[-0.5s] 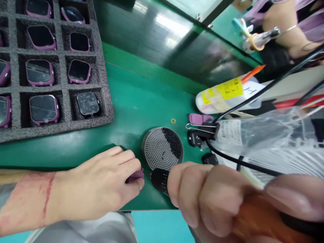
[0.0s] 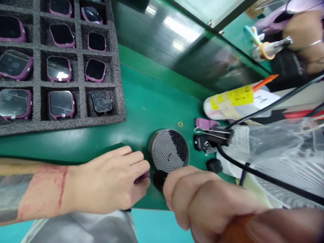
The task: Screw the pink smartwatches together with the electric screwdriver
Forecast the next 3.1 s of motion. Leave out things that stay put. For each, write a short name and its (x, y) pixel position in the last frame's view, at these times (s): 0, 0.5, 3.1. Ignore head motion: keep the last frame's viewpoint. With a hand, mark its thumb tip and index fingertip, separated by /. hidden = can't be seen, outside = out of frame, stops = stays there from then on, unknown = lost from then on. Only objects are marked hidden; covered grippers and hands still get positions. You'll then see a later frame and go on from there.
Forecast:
orange and black electric screwdriver: hidden (292, 194) (282, 186)
left hand: (145, 183)/(134, 186) (138, 194)/(144, 187) (141, 193)/(143, 185)

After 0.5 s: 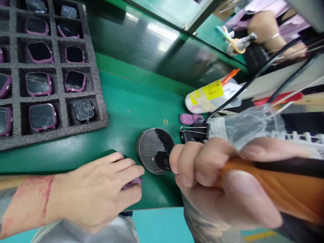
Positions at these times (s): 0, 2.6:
orange and black electric screwdriver: (238, 172) (225, 166)
right hand: outside/(231, 188) (212, 166)/(236, 152)

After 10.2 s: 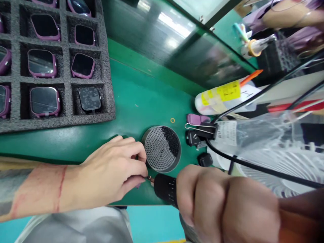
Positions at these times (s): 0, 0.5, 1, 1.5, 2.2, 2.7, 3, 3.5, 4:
pink smartwatch: (135, 181) (133, 178) (141, 187) stops
left hand: (142, 173)/(141, 181) (147, 179)/(144, 183) (197, 197)/(161, 187) (190, 176)/(165, 180) (172, 164)/(169, 169) (173, 162)/(166, 176) (171, 156)/(161, 166) (169, 159)/(164, 166) (170, 158)/(167, 165)

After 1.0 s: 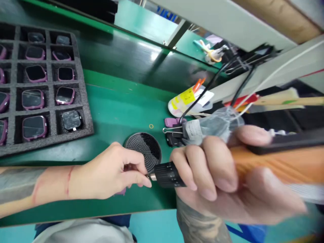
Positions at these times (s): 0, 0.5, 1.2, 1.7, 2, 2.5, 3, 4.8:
orange and black electric screwdriver: hidden (253, 146) (245, 144) (240, 151) (237, 151) (246, 149) (253, 162) hidden
pink smartwatch: (120, 191) (120, 191) (120, 191) (120, 191) (120, 191) (120, 191) (120, 191) (122, 180)
left hand: (164, 189)/(138, 187) (159, 172)/(141, 180) (147, 164)/(146, 169) (146, 162)/(140, 175) (143, 156)/(139, 167) (145, 160)/(143, 168) (145, 159)/(145, 167) (122, 188)/(122, 184)

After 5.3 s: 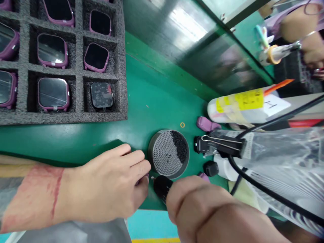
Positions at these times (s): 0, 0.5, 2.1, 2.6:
left hand: (142, 182)/(133, 189) (136, 184)/(136, 185) (142, 180)/(139, 179) (137, 181)/(129, 184)

